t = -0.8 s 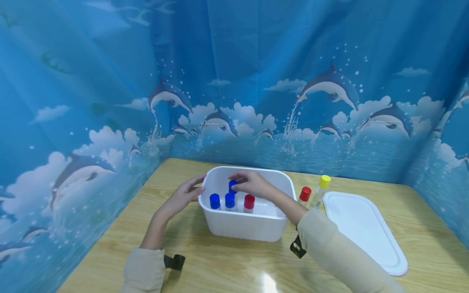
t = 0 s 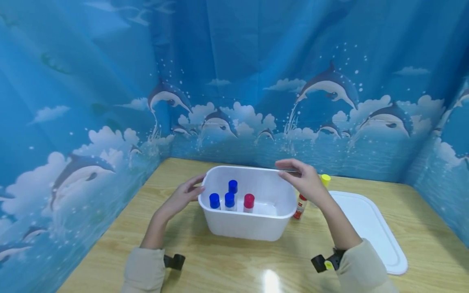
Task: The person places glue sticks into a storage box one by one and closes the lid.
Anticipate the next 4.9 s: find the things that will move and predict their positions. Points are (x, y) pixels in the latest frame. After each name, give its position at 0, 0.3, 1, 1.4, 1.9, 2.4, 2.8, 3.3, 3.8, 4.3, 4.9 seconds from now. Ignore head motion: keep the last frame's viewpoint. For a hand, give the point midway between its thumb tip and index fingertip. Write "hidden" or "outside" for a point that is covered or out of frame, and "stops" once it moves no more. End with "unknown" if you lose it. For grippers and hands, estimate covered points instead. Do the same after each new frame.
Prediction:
red-capped glue stick with red label: (301, 204) (301, 204) (302, 203) (304, 202) (308, 192) (309, 175) (299, 167) (280, 165) (267, 171) (256, 178) (251, 184)
right hand: (277, 169) (299, 172) (303, 188) (305, 187) (310, 176) (313, 157) (303, 147) (282, 146) (267, 154) (255, 162) (249, 174)

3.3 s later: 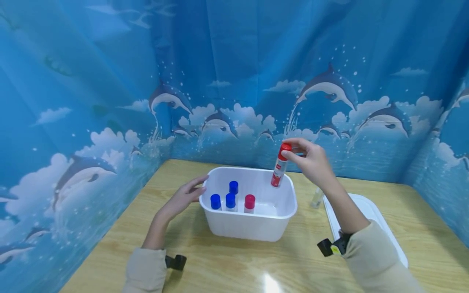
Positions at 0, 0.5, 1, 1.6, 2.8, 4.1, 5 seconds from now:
red-capped glue stick with red label: (281, 165) (268, 172) (257, 178) (252, 185) (251, 192) stops
right hand: (282, 146) (267, 154) (255, 163) (250, 174) (248, 186) (280, 162) (322, 175)

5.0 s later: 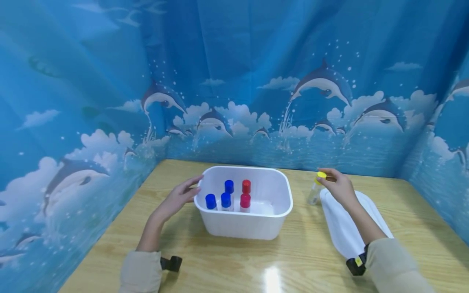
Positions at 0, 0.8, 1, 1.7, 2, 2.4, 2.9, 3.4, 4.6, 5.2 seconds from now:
yellow-capped clear glue stick: (317, 188) (314, 185) (310, 179) (302, 162) (293, 162) (284, 162) (274, 171) (268, 184) (266, 193) (265, 196)
right hand: (318, 172) (315, 168) (313, 162) (303, 142) (296, 141) (285, 144) (273, 154) (266, 168) (264, 182) (263, 184)

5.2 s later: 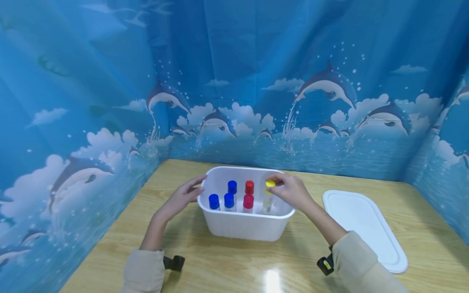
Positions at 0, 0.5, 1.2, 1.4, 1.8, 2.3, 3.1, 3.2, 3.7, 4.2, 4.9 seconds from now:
right hand: (266, 185) (265, 187) (265, 185) (269, 181) (299, 172) (357, 193) (391, 225) (390, 227) (388, 231) stops

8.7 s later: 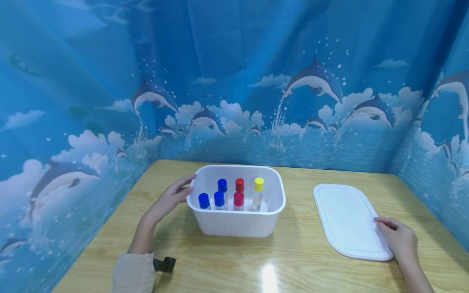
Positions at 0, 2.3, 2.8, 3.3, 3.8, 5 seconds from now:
white plastic box lid: (352, 221) (358, 208) (357, 197) (343, 189) (329, 182) (279, 176)
left hand: (194, 181) (194, 180) (194, 181) (193, 181) (194, 180) (194, 162)
right hand: (377, 221) (381, 201) (382, 186) unknown

